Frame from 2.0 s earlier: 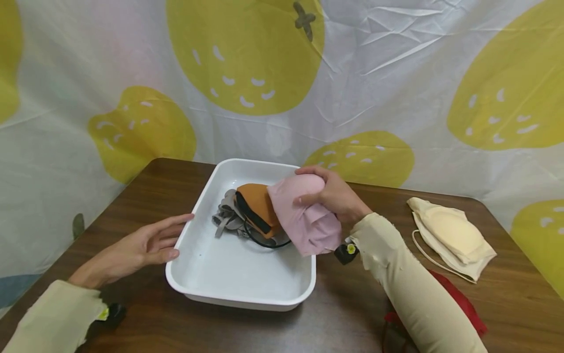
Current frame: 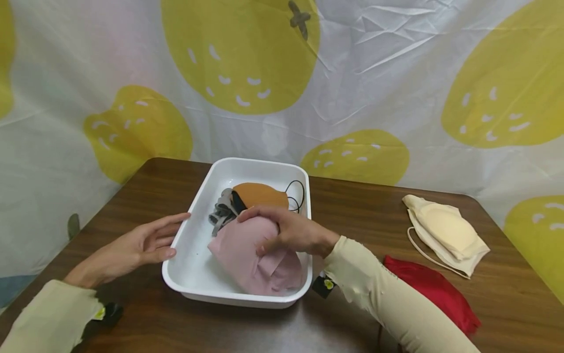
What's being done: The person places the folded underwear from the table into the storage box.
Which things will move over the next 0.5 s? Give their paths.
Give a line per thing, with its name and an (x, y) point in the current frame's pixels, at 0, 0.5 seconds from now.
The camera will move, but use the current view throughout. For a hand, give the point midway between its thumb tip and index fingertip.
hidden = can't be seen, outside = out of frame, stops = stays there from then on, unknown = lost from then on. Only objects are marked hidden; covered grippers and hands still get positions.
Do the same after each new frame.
right hand: (251, 234) (254, 246)

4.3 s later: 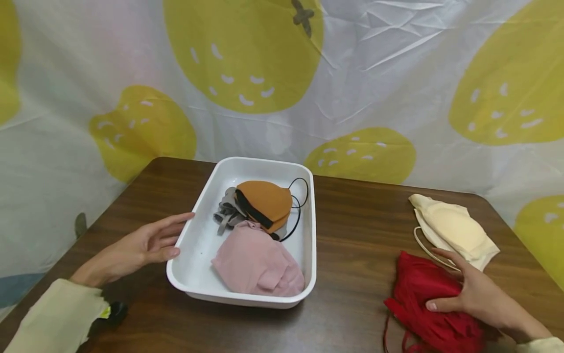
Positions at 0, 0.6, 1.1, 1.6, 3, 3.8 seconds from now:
red lace bra: (433, 302) (439, 301) (439, 293) (435, 274) (399, 217) (353, 172)
right hand: (424, 271) (430, 265) (434, 263) (439, 250) (414, 191) (372, 143)

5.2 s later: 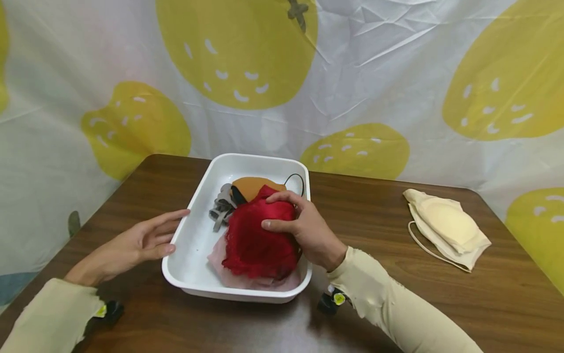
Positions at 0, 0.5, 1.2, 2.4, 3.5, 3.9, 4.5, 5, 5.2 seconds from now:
red lace bra: (261, 238) (247, 254) stops
right hand: (268, 210) (256, 239) (257, 239) (341, 200) (426, 196) (441, 208) (440, 220) (433, 202) (440, 198)

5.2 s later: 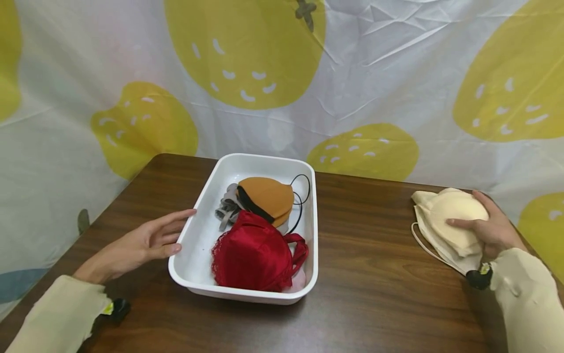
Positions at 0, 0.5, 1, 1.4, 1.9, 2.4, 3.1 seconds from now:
cream bra: (454, 225) (448, 220) (432, 205) (405, 198) (370, 206) (343, 208) (307, 200)
right hand: (450, 200) (444, 198) (428, 182) (403, 177) (369, 183) (344, 189) (312, 181)

